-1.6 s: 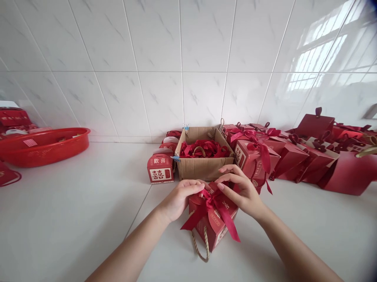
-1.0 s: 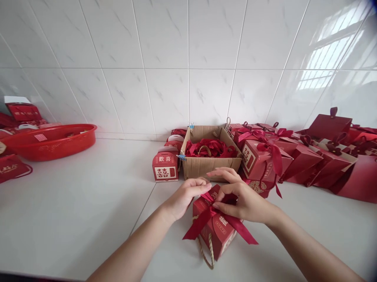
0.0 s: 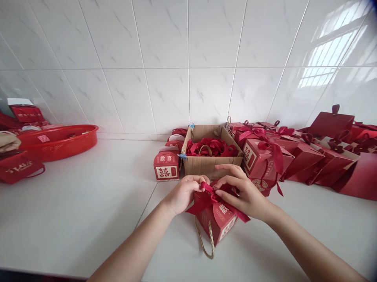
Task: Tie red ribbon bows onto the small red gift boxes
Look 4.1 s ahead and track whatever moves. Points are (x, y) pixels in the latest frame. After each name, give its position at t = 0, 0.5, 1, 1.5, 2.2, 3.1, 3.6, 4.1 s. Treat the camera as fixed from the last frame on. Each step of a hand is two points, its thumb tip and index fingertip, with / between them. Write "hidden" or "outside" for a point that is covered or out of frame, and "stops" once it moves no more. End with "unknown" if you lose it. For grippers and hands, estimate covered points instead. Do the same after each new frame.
red gift box with ribbon bow and gold cord: (215, 217) (219, 216) (218, 224) (219, 227) (220, 227) (220, 227) (221, 227) (218, 228)
left hand: (201, 191)/(200, 193) (203, 190)/(200, 190) (201, 191)/(199, 197) (213, 193)/(216, 198) (200, 194)/(198, 199) (203, 196)/(198, 202) (207, 190)/(203, 199) (210, 183)/(209, 197)
right hand: (221, 193)/(219, 193) (234, 189)/(228, 179) (230, 197)/(221, 185) (231, 199)/(222, 187) (231, 199)/(222, 187) (232, 199)/(224, 185) (228, 192)/(224, 197) (220, 210)/(220, 211)

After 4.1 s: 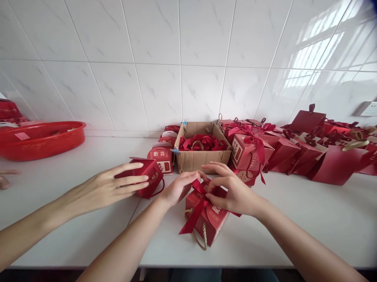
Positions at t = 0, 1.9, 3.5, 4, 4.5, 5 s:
red gift box with ribbon bow and gold cord: (207, 214) (273, 180) stops
dark red gift box with round gold emblem: (144, 177) (144, 177) (189, 205) (197, 204) (197, 204) (167, 207)
red gift box with double-happiness label: (161, 159) (161, 159) (161, 159) (161, 163) (103, 203) (95, 200)
left hand: (200, 174)/(199, 187) (205, 181)/(206, 179) (190, 236)/(166, 186) (156, 155)/(154, 156) (81, 196)/(86, 192) (70, 192)/(95, 187)
right hand: (209, 198)/(210, 199) (292, 200)/(318, 186) (303, 221)/(297, 217) unknown

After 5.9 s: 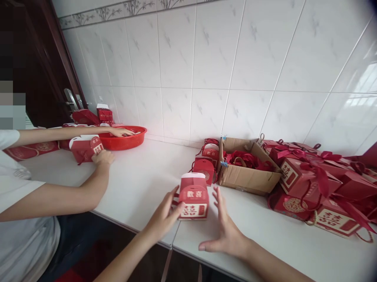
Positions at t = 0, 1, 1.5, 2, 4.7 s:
dark red gift box with round gold emblem: (203, 171) (203, 171) (203, 171) (209, 157) (217, 149)
red gift box with double-happiness label: (194, 197) (224, 199) (223, 202) (223, 199) (224, 203)
red gift box with double-happiness label: (211, 151) (188, 153) (174, 164) (209, 165) (209, 165)
left hand: (183, 201)/(182, 186) (186, 144)/(184, 142) (191, 174)/(186, 162) (203, 166)/(200, 163) (198, 183)/(196, 183)
right hand: (201, 247)/(219, 188) (223, 207)/(227, 186) (223, 210)/(225, 185) (222, 208)/(226, 183) (221, 215)/(223, 186)

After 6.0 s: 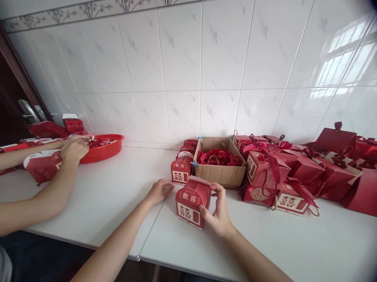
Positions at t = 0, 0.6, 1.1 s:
red gift box with double-happiness label: (194, 203) (207, 199) (207, 198)
right hand: (202, 205)/(210, 190) (218, 197)/(218, 186) (219, 196)/(217, 187)

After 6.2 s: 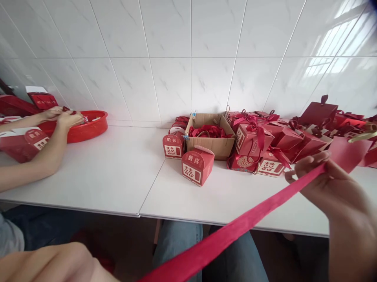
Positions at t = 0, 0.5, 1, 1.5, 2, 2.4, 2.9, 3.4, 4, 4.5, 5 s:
red gift box with double-happiness label: (197, 165) (197, 165) (196, 162) (180, 164) (178, 164) (180, 164) (183, 164) (184, 165) (185, 165) (187, 164) (188, 173)
long red satin ribbon: (239, 227) (255, 156) (235, 171) (231, 174) (226, 177) (231, 178) (231, 179) (232, 178) (227, 175) (216, 167) (214, 138)

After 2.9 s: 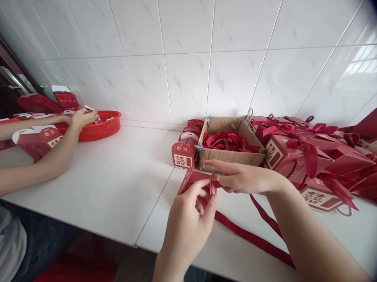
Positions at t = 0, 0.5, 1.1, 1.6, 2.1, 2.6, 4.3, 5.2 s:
red gift box with double-happiness label: (197, 186) (198, 186) (199, 188) (204, 195) (203, 199) (210, 201) (221, 205) (221, 205)
long red satin ribbon: (271, 224) (271, 223) (266, 220) (255, 215) (254, 165) hidden (181, 191) (204, 188)
left hand: (215, 196)/(217, 186) (218, 199)/(218, 185) (219, 195)/(221, 181) (222, 207)/(218, 175) (192, 181)/(188, 177) (194, 182)/(191, 179) (63, 209)/(90, 230) (88, 199)/(96, 206)
right hand: (218, 182)/(204, 164) (219, 182)/(203, 168) (217, 186)/(202, 176) (221, 179)/(212, 182) (300, 134)/(295, 134) unknown

